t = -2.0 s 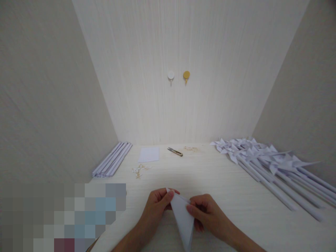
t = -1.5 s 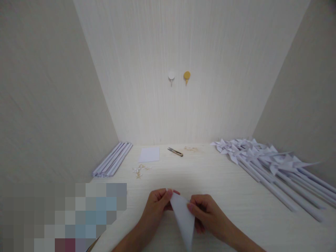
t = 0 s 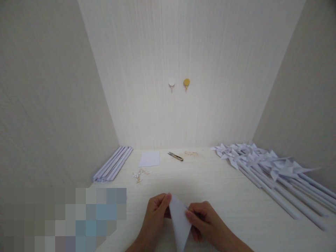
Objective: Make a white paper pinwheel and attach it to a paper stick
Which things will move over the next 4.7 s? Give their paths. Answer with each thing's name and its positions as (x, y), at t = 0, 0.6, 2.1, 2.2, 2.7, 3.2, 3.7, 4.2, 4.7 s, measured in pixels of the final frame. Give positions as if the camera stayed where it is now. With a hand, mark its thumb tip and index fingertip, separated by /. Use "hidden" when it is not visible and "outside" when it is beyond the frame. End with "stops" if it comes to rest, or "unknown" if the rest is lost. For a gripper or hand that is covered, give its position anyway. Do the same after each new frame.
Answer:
white paper square: (180, 221) (189, 239) (177, 208) (175, 207) (171, 213) stops
left hand: (173, 193)/(172, 209) (193, 216)/(191, 239) (170, 194)/(167, 196) (167, 191)/(166, 194) (166, 191)/(167, 190) (165, 190)/(166, 189) (164, 190)/(166, 188) (162, 191)/(164, 193) (167, 191)/(169, 194)
right hand: (183, 211)/(193, 230) (182, 213)/(193, 224) (188, 202)/(193, 210) (184, 209)/(192, 217) (184, 224)/(189, 229) (183, 226)/(189, 233) (183, 228)/(190, 234) (183, 228)/(189, 234) (180, 226)/(187, 230)

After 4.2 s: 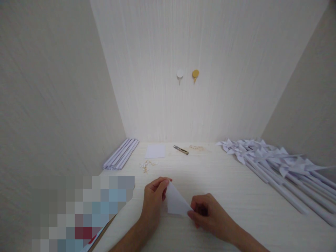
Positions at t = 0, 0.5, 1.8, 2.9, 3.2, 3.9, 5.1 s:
white paper square: (176, 202) (177, 202) (181, 178) (185, 177) (185, 177) (185, 178) (184, 181)
left hand: (169, 180)/(171, 182) (174, 180)/(176, 184) (169, 168)/(172, 166) (172, 167)/(174, 169) (172, 167)/(174, 169) (180, 171)/(177, 170) (184, 174)/(180, 172)
right hand: (189, 214)/(195, 220) (187, 212)/(193, 216) (193, 169)/(188, 168) (199, 167)/(191, 169) (198, 167)/(192, 169) (188, 172)/(191, 170) (186, 173)/(191, 171)

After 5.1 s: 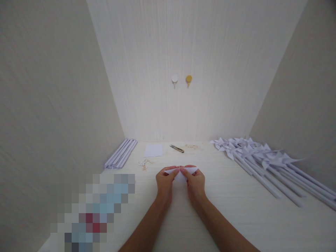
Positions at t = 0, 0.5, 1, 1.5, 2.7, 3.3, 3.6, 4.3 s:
white paper square: (180, 176) (182, 174) (181, 174) (180, 173) (177, 175) (178, 174) (176, 174) (169, 162)
left hand: (180, 169)/(176, 167) (179, 168)/(176, 166) (176, 168)/(173, 166) (175, 167)/(173, 166) (164, 162)/(172, 166) (174, 165)/(173, 166) (164, 162)/(170, 167) (173, 165)/(170, 166)
right hand: (182, 168)/(186, 167) (188, 165)/(187, 166) (189, 164)/(187, 165) (191, 164)/(188, 164) (182, 167)/(180, 169) (182, 166)/(180, 169) (187, 165)/(188, 175) (184, 165)/(181, 173)

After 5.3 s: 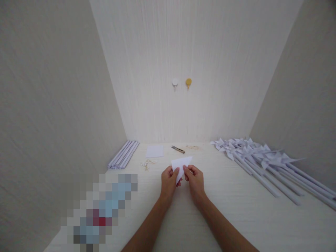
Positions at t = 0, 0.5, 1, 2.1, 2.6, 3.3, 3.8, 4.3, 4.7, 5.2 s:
white paper square: (181, 166) (180, 172) (173, 167) (182, 175) (185, 180) (188, 183) (189, 183) (184, 174) (182, 178) (182, 175)
left hand: (180, 167)/(180, 173) (176, 166)/(175, 172) (167, 164)/(168, 169) (179, 168)/(179, 173) (183, 171)/(181, 176) (186, 174)/(183, 179) (183, 173)/(181, 181) (178, 168)/(178, 174) (182, 168)/(182, 174) (185, 171)/(179, 175)
right hand: (184, 166)/(186, 174) (183, 166)/(186, 176) (177, 170)/(180, 181) (187, 165)/(188, 171) (193, 164)/(194, 173) (198, 168)/(200, 175) (198, 168)/(201, 175) (190, 164)/(192, 173) (181, 167)/(184, 177) (183, 167)/(182, 175)

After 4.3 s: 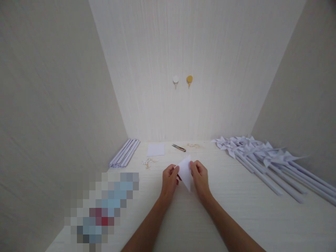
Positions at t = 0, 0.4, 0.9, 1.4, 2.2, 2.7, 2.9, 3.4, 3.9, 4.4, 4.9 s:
white paper square: (185, 172) (184, 176) (184, 174) (183, 172) (178, 168) (179, 169) (179, 169) (186, 170) (185, 166) (183, 167) (182, 165)
left hand: (180, 166)/(180, 173) (184, 167)/(184, 172) (187, 169)/(181, 173) (180, 169)/(182, 169) (177, 165)/(176, 165) (178, 166)/(177, 166) (179, 167)/(177, 166) (184, 171)/(182, 168) (173, 163)/(170, 163) stops
right hand: (192, 162)/(194, 172) (183, 165)/(186, 176) (185, 165)/(184, 173) (184, 169)/(182, 170) (182, 169)/(182, 168) (185, 167)/(186, 167) (185, 167)/(186, 167) (189, 163)/(189, 163) (192, 161)/(192, 162) (192, 162)/(193, 163) (194, 164)/(196, 164)

